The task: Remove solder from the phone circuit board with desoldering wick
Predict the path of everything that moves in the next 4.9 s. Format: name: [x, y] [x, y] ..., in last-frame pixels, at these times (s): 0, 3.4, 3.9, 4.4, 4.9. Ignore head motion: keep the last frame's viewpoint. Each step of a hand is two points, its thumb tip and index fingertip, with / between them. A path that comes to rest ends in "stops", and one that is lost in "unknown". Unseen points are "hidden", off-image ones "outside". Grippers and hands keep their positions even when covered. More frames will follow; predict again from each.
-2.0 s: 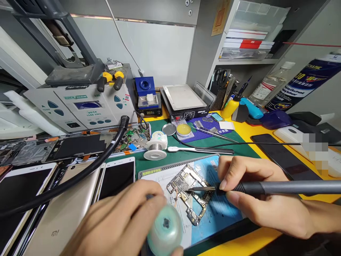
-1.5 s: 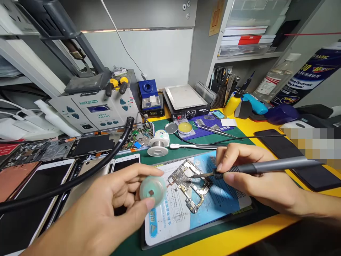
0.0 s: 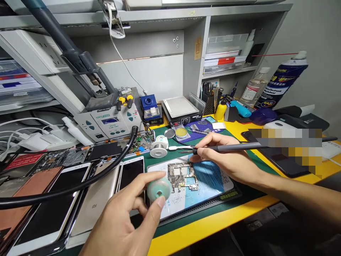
gray soldering iron: [224, 149] [229, 175] [228, 176] [231, 171] [220, 148]
green desoldering wick spool: [159, 190] hidden hidden [156, 175] [157, 174]
right hand: [196, 148]/[200, 151] [208, 179]/[209, 184] [207, 182]/[206, 184] [210, 180]/[212, 180] [194, 151]/[200, 152]

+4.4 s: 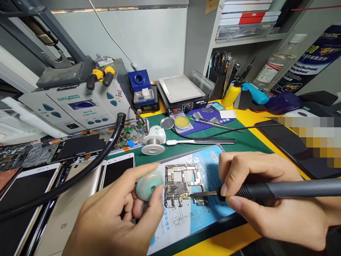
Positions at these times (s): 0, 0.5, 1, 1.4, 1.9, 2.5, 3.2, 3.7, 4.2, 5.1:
gray soldering iron: [266, 191] [251, 155] [267, 147] [277, 182] [280, 201] [280, 213] [279, 209] [280, 208] stops
green desoldering wick spool: [149, 186] [151, 187] [164, 189] [172, 183] [173, 185] stops
phone circuit board: [183, 183] [183, 183] [183, 183] [190, 188] [192, 189] stops
left hand: [161, 183]/[155, 169] [166, 187]/[158, 175] [175, 187]/[169, 173] [179, 184]/[188, 172] [194, 180]/[191, 162] [181, 182]/[191, 172] [181, 182]/[189, 176] [181, 184]/[189, 177] [183, 181]/[191, 173] [181, 184]/[189, 175]
right hand: [227, 195]/[236, 203] [207, 156]/[214, 156] [224, 147]/[226, 153] [233, 192]/[248, 193] [232, 195]/[245, 207] [236, 202]/[247, 220] [234, 200]/[246, 219] [235, 202]/[247, 217] [233, 199]/[246, 216] [238, 201]/[250, 216]

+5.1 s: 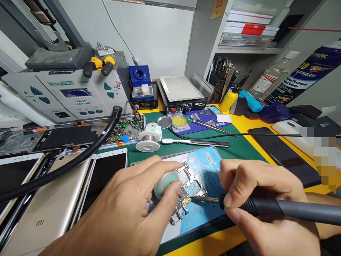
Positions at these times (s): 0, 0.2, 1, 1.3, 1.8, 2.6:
gray soldering iron: [272, 208] [273, 209] [275, 209] [277, 209] [277, 211] [271, 184]
left hand: [174, 182]/[183, 174] [176, 183]/[186, 171] [175, 183]/[185, 171] [175, 185]/[186, 173] [177, 184]/[186, 174] [175, 190]/[183, 174]
right hand: [230, 202]/[242, 216] [230, 202]/[243, 217] [230, 201]/[245, 216] [229, 199]/[244, 219] [227, 198]/[242, 216] [221, 186]/[246, 198]

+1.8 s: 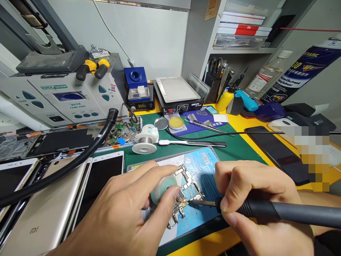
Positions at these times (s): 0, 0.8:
gray soldering iron: [271, 210] [265, 184]
right hand: [222, 199]/[236, 217] [217, 187]/[241, 198]

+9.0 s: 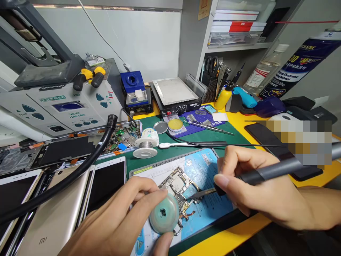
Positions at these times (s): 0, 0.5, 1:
gray soldering iron: [258, 176] [257, 158] [260, 185]
right hand: [208, 184]/[234, 186] [216, 160]/[222, 170] [218, 197]/[225, 198]

